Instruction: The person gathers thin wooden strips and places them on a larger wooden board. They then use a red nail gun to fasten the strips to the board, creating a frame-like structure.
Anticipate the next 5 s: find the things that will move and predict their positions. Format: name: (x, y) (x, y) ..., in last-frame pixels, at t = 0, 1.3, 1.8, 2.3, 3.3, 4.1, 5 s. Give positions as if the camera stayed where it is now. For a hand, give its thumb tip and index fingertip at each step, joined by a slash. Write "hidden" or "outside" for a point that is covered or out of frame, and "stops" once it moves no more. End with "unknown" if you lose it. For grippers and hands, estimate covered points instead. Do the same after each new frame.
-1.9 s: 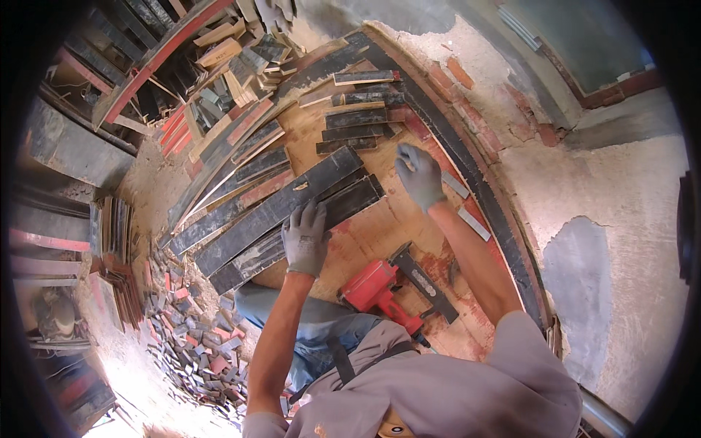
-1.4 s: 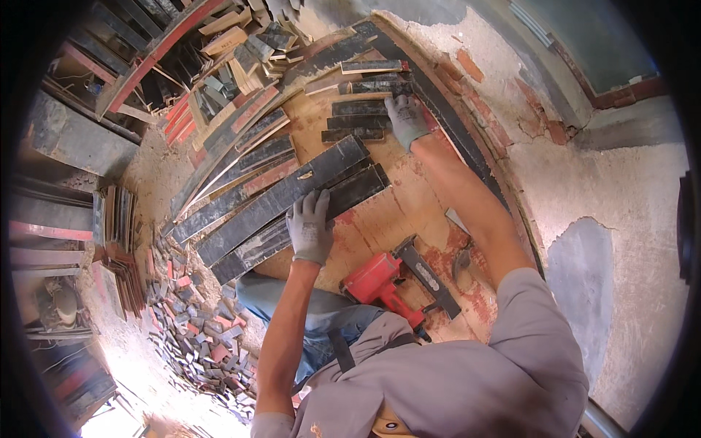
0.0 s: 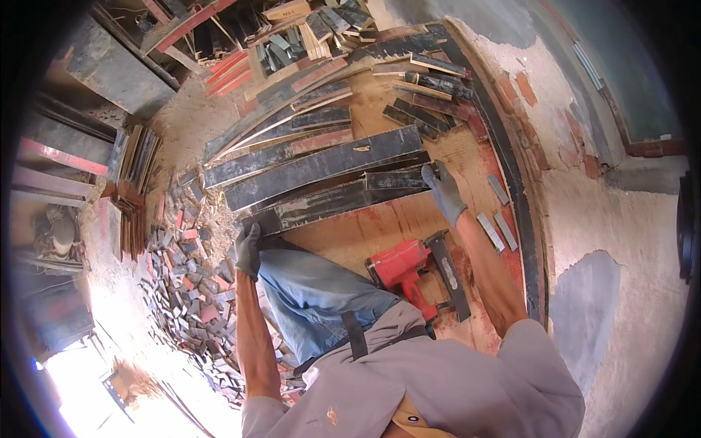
red nail gun: (410, 268) (398, 273) (430, 279) (446, 293) (456, 287) (456, 289) (460, 284)
long layered black plywood plank: (334, 203) (370, 211) (371, 209) (382, 209) (382, 208) (374, 211) (361, 214)
short black wooden strip: (396, 181) (415, 210) (411, 210) (409, 211) (408, 215) (408, 213) (413, 211)
left hand: (254, 224)/(258, 221) (400, 221)/(399, 196) (396, 221)/(396, 198) (402, 221)/(395, 198) (409, 242)/(392, 207) (393, 225)/(397, 199) (397, 225)/(399, 198)
right hand: (424, 166)/(430, 162) (391, 293)/(425, 262) (418, 310)/(446, 271) (426, 309)/(435, 294) (437, 300)/(439, 283) (436, 304)/(440, 285) (438, 318)/(445, 295)

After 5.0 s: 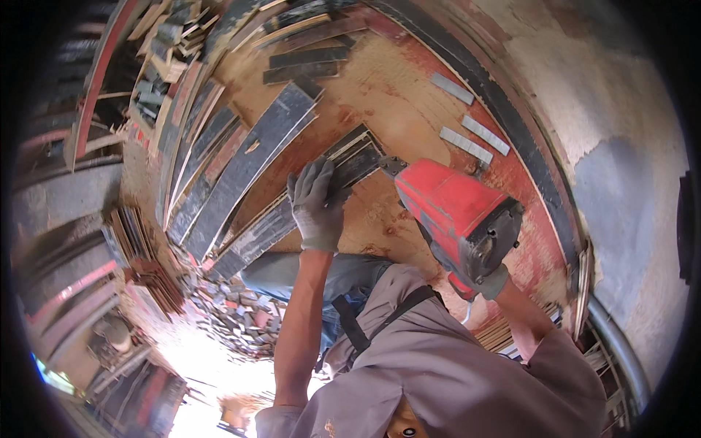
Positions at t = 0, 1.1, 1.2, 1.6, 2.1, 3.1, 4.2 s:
red nail gun: (455, 219) (412, 208) (407, 207) (451, 217) (417, 243) (409, 247) (401, 255)
long layered black plywood plank: (296, 206) (281, 219) (280, 221) (281, 220) (283, 225) (289, 196) (289, 196)
short black wooden strip: (353, 170) (346, 169) (344, 170) (346, 169) (333, 168) hidden hidden
short black wooden strip: (301, 73) (301, 73) (301, 73) (301, 73) (301, 73) (301, 73) (337, 172)
left hand: (346, 191)/(329, 164) (331, 202)/(309, 182) (330, 205)/(306, 179) (322, 214)/(301, 177) (315, 213)/(301, 175) (257, 100)/(257, 72) (340, 208)/(303, 175)
right hand: (444, 263)/(444, 234) (406, 244)/(400, 216) (404, 241)/(399, 217) (445, 241)/(442, 219) (419, 263)/(428, 234) (421, 267)/(430, 237) (416, 279)/(425, 244)

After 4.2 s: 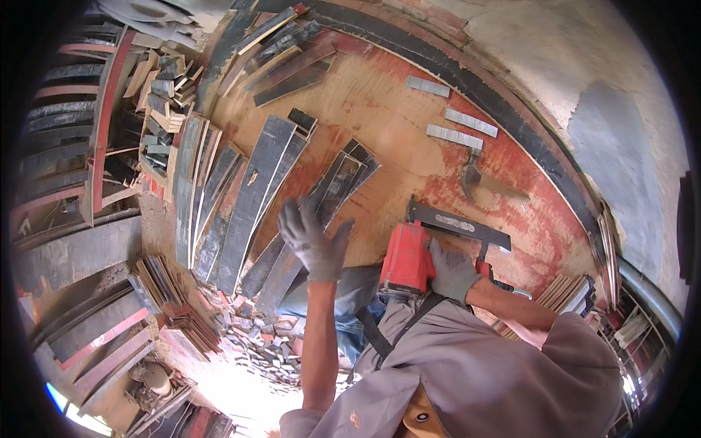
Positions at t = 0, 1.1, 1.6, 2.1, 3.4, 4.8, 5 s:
red nail gun: (416, 257) (453, 229) (441, 198) (428, 184) (461, 216) (444, 231) (440, 235)
long layered black plywood plank: (298, 217) (298, 220) (296, 230) (296, 230) (296, 234) (311, 216) (311, 216)
long dark grey wooden strip: (307, 241) (308, 231) (294, 244) (287, 254) (276, 264) hidden hidden
left hand: (347, 221)/(306, 197) (343, 201)/(325, 181) (349, 200)/(332, 179) (346, 201)/(321, 180) (323, 222)/(303, 192) (250, 130)/(246, 107) (270, 113)/(266, 92)
right hand: (435, 278)/(437, 242) (456, 240)/(440, 231) (444, 237)/(432, 219) (432, 218)/(425, 204) (467, 226)/(456, 215) (452, 230)/(439, 232) (458, 224)/(437, 225)

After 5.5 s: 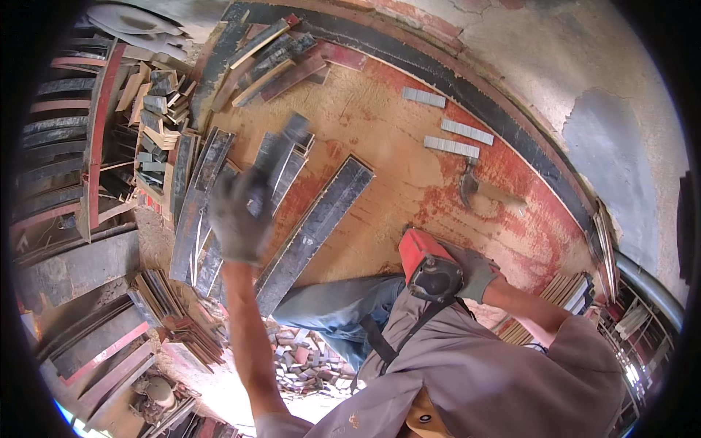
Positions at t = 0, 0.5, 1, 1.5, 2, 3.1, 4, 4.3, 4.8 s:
red nail gun: (429, 266) (429, 262) (428, 267) (429, 262) (444, 198) (407, 208) (448, 193) (432, 216) (434, 225)
long layered black plywood plank: (311, 231) (301, 238) (303, 236) (305, 238) (307, 240) (300, 249) (302, 239) stops
short black wooden strip: (278, 151) (341, 192) (345, 192) (345, 193) (344, 190) (338, 192) stops
left hand: (266, 188)/(259, 174) (345, 213)/(322, 190) (339, 214)/(324, 194) (339, 215)/(325, 194) (343, 212)/(330, 191) (335, 212)/(289, 192) (421, 296)/(416, 289) (419, 341)/(411, 338) (432, 327)/(422, 325)
right hand: (437, 289)/(436, 245) (433, 291)/(429, 248) (435, 284)/(430, 250) (434, 279)/(424, 254) (448, 243)/(437, 221) (414, 237)/(406, 215) (445, 192)/(443, 198) (426, 209)/(427, 219) (452, 141)/(450, 124)

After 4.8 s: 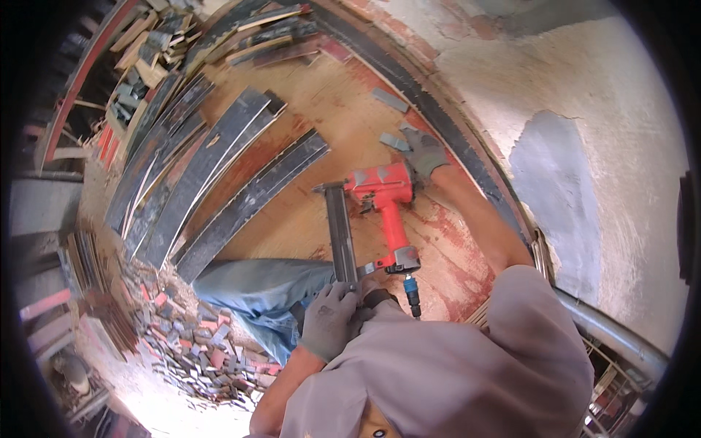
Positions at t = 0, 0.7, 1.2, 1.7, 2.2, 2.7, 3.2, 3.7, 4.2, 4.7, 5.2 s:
red nail gun: (379, 203) (365, 206) (364, 206) (361, 209) (359, 214) (361, 216) (361, 215) (365, 214) (367, 213) (433, 143) (326, 187)
silver strip of nails: (399, 143) (366, 201) (373, 256) (359, 261) (341, 246) (366, 259) (360, 264) (349, 266) (341, 243) hidden hidden
left hand: (367, 310)/(357, 305) (367, 296)/(361, 289) (363, 295)/(363, 296) (370, 306)/(366, 309) (357, 307)/(360, 305) (362, 309)/(366, 298) (370, 309)/(358, 316) (370, 312)/(359, 315) (361, 298)/(355, 291) (272, 199)/(248, 174) (274, 194)/(261, 177)
right hand: (404, 148)/(405, 134) (389, 222)/(386, 210) (370, 253)/(378, 219) (362, 262)/(372, 251) (370, 305)/(362, 273) (382, 279)/(382, 251) (371, 273)/(372, 252) (362, 278)/(363, 257) (382, 201)/(379, 219) (404, 194)/(410, 203) (340, 221)/(345, 222)

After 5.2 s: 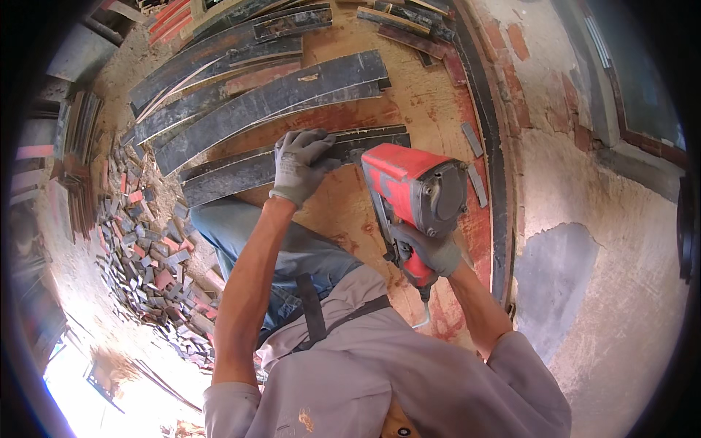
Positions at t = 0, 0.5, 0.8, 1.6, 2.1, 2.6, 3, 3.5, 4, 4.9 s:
red nail gun: (412, 197) (439, 196) (454, 219) (387, 244) (408, 247) (408, 247) (408, 247) (408, 247) (408, 247) (404, 234)
long layered black plywood plank: (294, 164) (292, 163) (295, 159) (360, 156) (349, 178) (384, 198) hidden hidden hidden hidden
long dark grey wooden strip: hidden hidden hidden hidden (192, 49) (148, 68) (313, 165) (308, 152) (310, 155) (321, 150)
short reddish-brown wooden strip: (412, 41) (412, 41) (412, 41) (412, 41) (412, 41) (412, 41) (412, 41) (416, 50) (375, 147) (366, 143)
left hand: (334, 164)/(332, 140) (332, 164)/(330, 136) (322, 168)/(324, 131) (380, 177)/(363, 150) (371, 238)/(350, 193) (250, 66)/outside (316, 184)/(312, 132) (316, 162)/(321, 132) (352, 175)/(353, 123) (344, 155)/(348, 133)
right hand: (395, 229)/(399, 233) (420, 222)/(421, 230) (430, 243)/(432, 249) (375, 268)/(398, 231) (312, 266)/(322, 216) (335, 239)/(329, 192) (363, 204)/(360, 198) (430, 69)/(436, 62) (408, 155)/(409, 142) (375, 274)/(412, 234)

